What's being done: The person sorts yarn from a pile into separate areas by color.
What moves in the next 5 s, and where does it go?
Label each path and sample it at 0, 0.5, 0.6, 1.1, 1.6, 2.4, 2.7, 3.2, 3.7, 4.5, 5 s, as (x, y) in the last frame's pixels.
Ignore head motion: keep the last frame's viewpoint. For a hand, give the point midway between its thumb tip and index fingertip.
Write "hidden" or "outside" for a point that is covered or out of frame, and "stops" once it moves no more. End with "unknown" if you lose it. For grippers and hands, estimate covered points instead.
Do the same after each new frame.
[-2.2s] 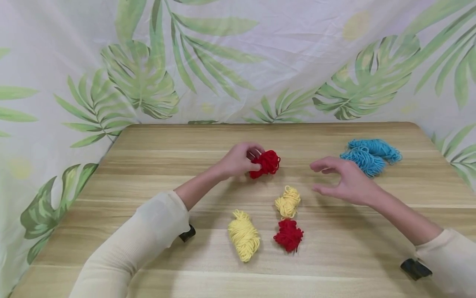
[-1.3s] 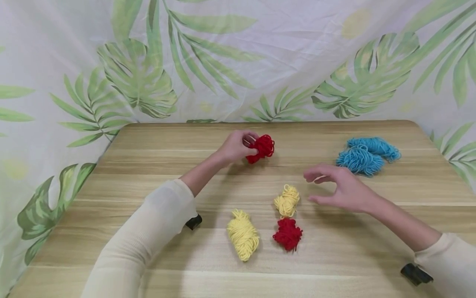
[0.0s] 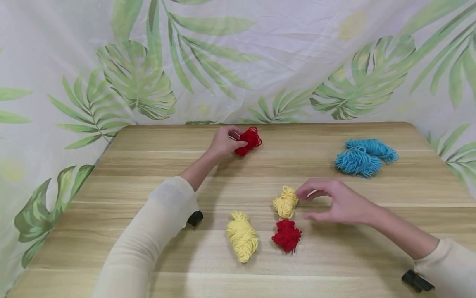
small red yarn bundle: (287, 236) (287, 236) (287, 236) (287, 236) (287, 236) (287, 236) (287, 236) (286, 237) (288, 236) (291, 230) (292, 222)
left hand: (236, 139) (236, 142) (235, 143) (234, 143) (235, 142) (231, 143) (230, 146) (234, 156) (239, 168) (241, 185) (242, 197)
right hand: (290, 206) (287, 211) (287, 212) (285, 216) (284, 221) (281, 230) (280, 231) (287, 232) (289, 230) (291, 225) (293, 217)

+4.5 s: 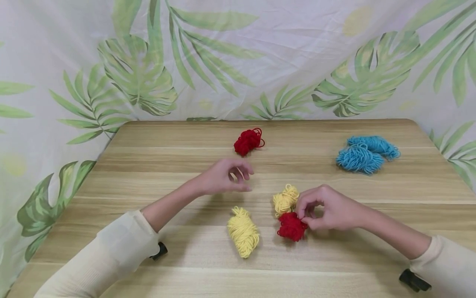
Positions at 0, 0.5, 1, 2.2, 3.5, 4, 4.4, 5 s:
small red yarn bundle: (292, 227) (294, 218) (292, 200) (291, 170) (287, 148) (284, 145) (281, 144) (278, 142)
left hand: (242, 182) (243, 194) (241, 196) (240, 195) (241, 197) (241, 200) (243, 208) (237, 224)
right hand: (292, 221) (294, 213) (294, 196) (292, 168) (288, 149) (284, 145) (281, 144) (277, 142)

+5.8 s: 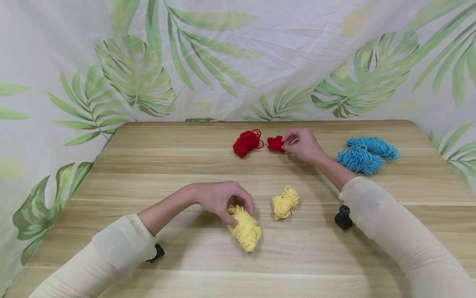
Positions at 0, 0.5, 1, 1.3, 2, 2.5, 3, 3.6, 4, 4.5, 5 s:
large oblong yellow yarn bundle: (245, 228) (246, 222) (245, 214) (244, 209) (240, 198) (236, 192) (230, 185) (220, 175) (215, 170) (209, 165) (203, 161)
left hand: (235, 221) (235, 214) (235, 207) (234, 202) (229, 191) (224, 185) (218, 179) (207, 170) (202, 165) (197, 160) (191, 157)
right hand: (274, 145) (274, 148) (275, 151) (277, 152) (277, 159) (278, 165) (279, 166) (279, 173) (278, 176) (278, 181) (278, 188)

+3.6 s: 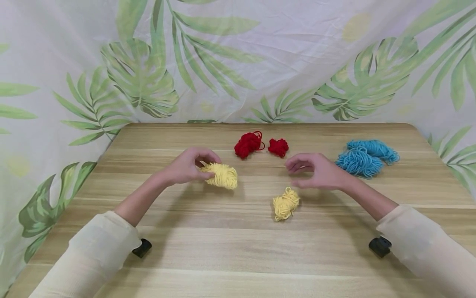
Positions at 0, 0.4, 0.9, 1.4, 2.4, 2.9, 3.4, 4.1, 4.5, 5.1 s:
large oblong yellow yarn bundle: (222, 175) (216, 170) (211, 165) (205, 162) (191, 156) (180, 156) (173, 157) (169, 159) stops
small yellow yarn bundle: (286, 204) (286, 204) (286, 204) (286, 204) (286, 204) (285, 204) (284, 204) (282, 198) (275, 194) (264, 188)
left hand: (209, 170) (204, 166) (199, 161) (193, 158) (180, 153) (168, 152) (160, 153) (157, 156) stops
right hand: (279, 174) (279, 177) (279, 182) (278, 189) (277, 197) (277, 200) (278, 199) (276, 193) (271, 189) (260, 182)

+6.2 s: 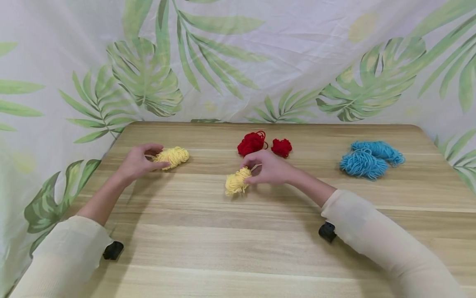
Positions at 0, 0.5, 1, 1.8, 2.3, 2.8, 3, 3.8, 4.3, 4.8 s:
small yellow yarn bundle: (237, 182) (230, 178) (224, 176) (212, 171) (209, 169) (205, 165) (203, 166) (199, 164) (191, 165) (188, 166)
right hand: (234, 177) (227, 174) (221, 173) (209, 168) (206, 166) (203, 163) (201, 163) (196, 160) (189, 160) (186, 160)

